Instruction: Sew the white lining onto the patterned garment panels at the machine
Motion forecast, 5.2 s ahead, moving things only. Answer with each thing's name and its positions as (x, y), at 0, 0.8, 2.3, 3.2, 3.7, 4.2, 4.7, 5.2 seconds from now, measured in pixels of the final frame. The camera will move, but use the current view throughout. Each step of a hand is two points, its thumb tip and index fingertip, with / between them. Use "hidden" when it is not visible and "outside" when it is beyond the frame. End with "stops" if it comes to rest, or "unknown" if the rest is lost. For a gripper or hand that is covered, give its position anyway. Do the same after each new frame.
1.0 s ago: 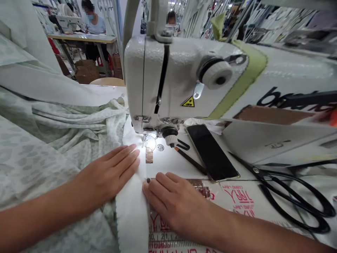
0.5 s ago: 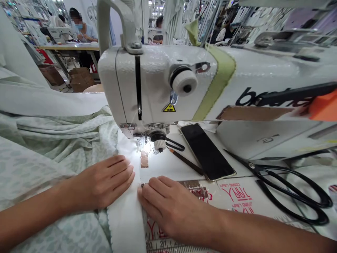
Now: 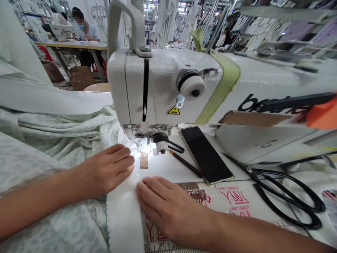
pale green patterned garment with white lining: (76, 144) (74, 139) (75, 143) (72, 141) (61, 141) (80, 142) (82, 143) (70, 141)
left hand: (130, 168)/(131, 170) (131, 153)/(136, 152) (126, 177)/(136, 167) (121, 162)/(132, 149) (125, 164)/(136, 160) (129, 178)/(133, 181) (130, 188)/(141, 182) (133, 172)/(141, 166)
right hand: (145, 204)/(139, 196) (142, 206)/(140, 199) (144, 193)/(139, 186) (142, 193)/(137, 185) (141, 180)/(136, 173) (143, 171)/(139, 164) (148, 166)/(140, 164) (148, 162)/(142, 156)

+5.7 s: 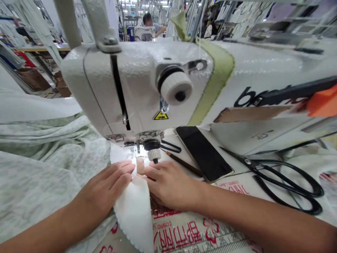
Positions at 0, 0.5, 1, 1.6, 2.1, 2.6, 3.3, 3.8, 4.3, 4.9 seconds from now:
pale green patterned garment with white lining: (66, 158) (33, 171) outside outside (28, 190) (32, 181) (44, 185) (45, 184) (42, 185) (47, 170)
left hand: (125, 185)/(134, 181) (110, 183)/(120, 171) outside (77, 171)/(81, 164) (136, 202)/(141, 192) (120, 178)/(130, 161) (124, 224)/(140, 206) (126, 229)/(133, 223) (121, 233)/(128, 227) (127, 202)/(138, 189)
right hand: (143, 185)/(145, 183) (143, 178)/(141, 177) (118, 251)/(115, 225) outside outside outside outside outside (134, 228)/(144, 216) (141, 174)/(133, 168)

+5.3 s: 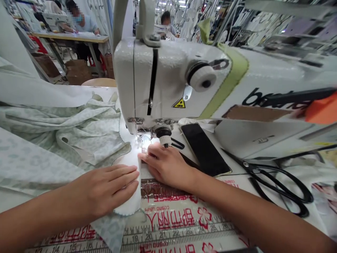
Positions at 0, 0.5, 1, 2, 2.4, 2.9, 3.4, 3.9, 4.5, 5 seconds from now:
pale green patterned garment with white lining: (71, 144) (55, 139) (72, 142) (30, 141) outside (38, 151) (57, 149) (66, 148) (65, 141) (70, 142)
left hand: (123, 190)/(141, 185) (131, 182)/(140, 176) (131, 179)/(143, 175) (107, 202)/(117, 188) (110, 175)/(111, 181) (121, 181)/(121, 184) (124, 191)/(134, 184) (124, 189)/(134, 184) (124, 175)/(133, 168) (125, 186)/(140, 177)
right hand: (147, 161)/(141, 156) (147, 161)/(143, 160) (149, 157)/(143, 156) (144, 179)/(142, 174) (143, 177)/(140, 176) (140, 170)/(140, 171) (138, 173)/(139, 174) (138, 171)/(139, 173) (144, 178)/(140, 176) (148, 179)/(143, 178)

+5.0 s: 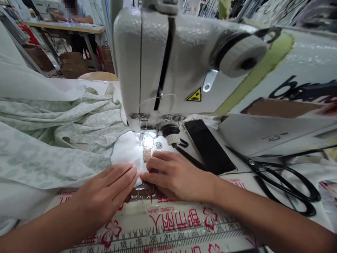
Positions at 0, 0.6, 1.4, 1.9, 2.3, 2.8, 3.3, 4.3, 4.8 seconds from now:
pale green patterned garment with white lining: (63, 141) (48, 139) (36, 136) (47, 128) (57, 130) (65, 133) (59, 135) (50, 132) (69, 132)
left hand: (127, 188)/(142, 177) (130, 186)/(142, 176) (116, 146)/(116, 144) (131, 142)/(125, 147) (140, 151)/(133, 155) (141, 153)/(130, 157) (137, 153)/(125, 154) (125, 165)/(137, 158) (128, 164)/(141, 157)
right hand: (151, 179)/(145, 178) (148, 179)/(139, 171) (147, 187)/(140, 174) (153, 189)/(141, 173) (154, 190)/(143, 174) (153, 191)/(147, 183) (149, 191)/(146, 183) (145, 170)/(135, 156) (146, 166)/(141, 155)

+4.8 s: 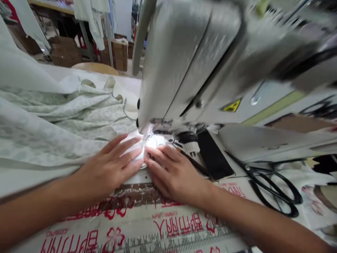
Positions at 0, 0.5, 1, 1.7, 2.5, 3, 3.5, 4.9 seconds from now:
pale green patterned garment with white lining: (66, 130) (28, 119) (53, 119) (0, 103) (44, 101) outside (63, 110) (42, 81)
left hand: (132, 168)/(146, 160) (138, 161)/(147, 156) (133, 157)/(145, 152) (133, 151)/(141, 147) (134, 147)/(142, 144) stops
right hand: (151, 169)/(145, 157) (153, 164)/(145, 152) (154, 161)/(146, 151) (156, 157)/(145, 147) (157, 157)/(145, 148) (160, 153)/(148, 145) (152, 167)/(143, 160) (152, 179)/(141, 165)

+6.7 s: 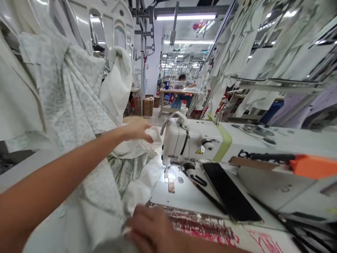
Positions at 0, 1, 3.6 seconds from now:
pale green patterned garment with white lining: (87, 162) (78, 164) (81, 158)
large black-handled scissors: (300, 228) (300, 228) outside
left hand: (159, 134)/(156, 133) (125, 179)/(125, 183) (124, 203)/(127, 197)

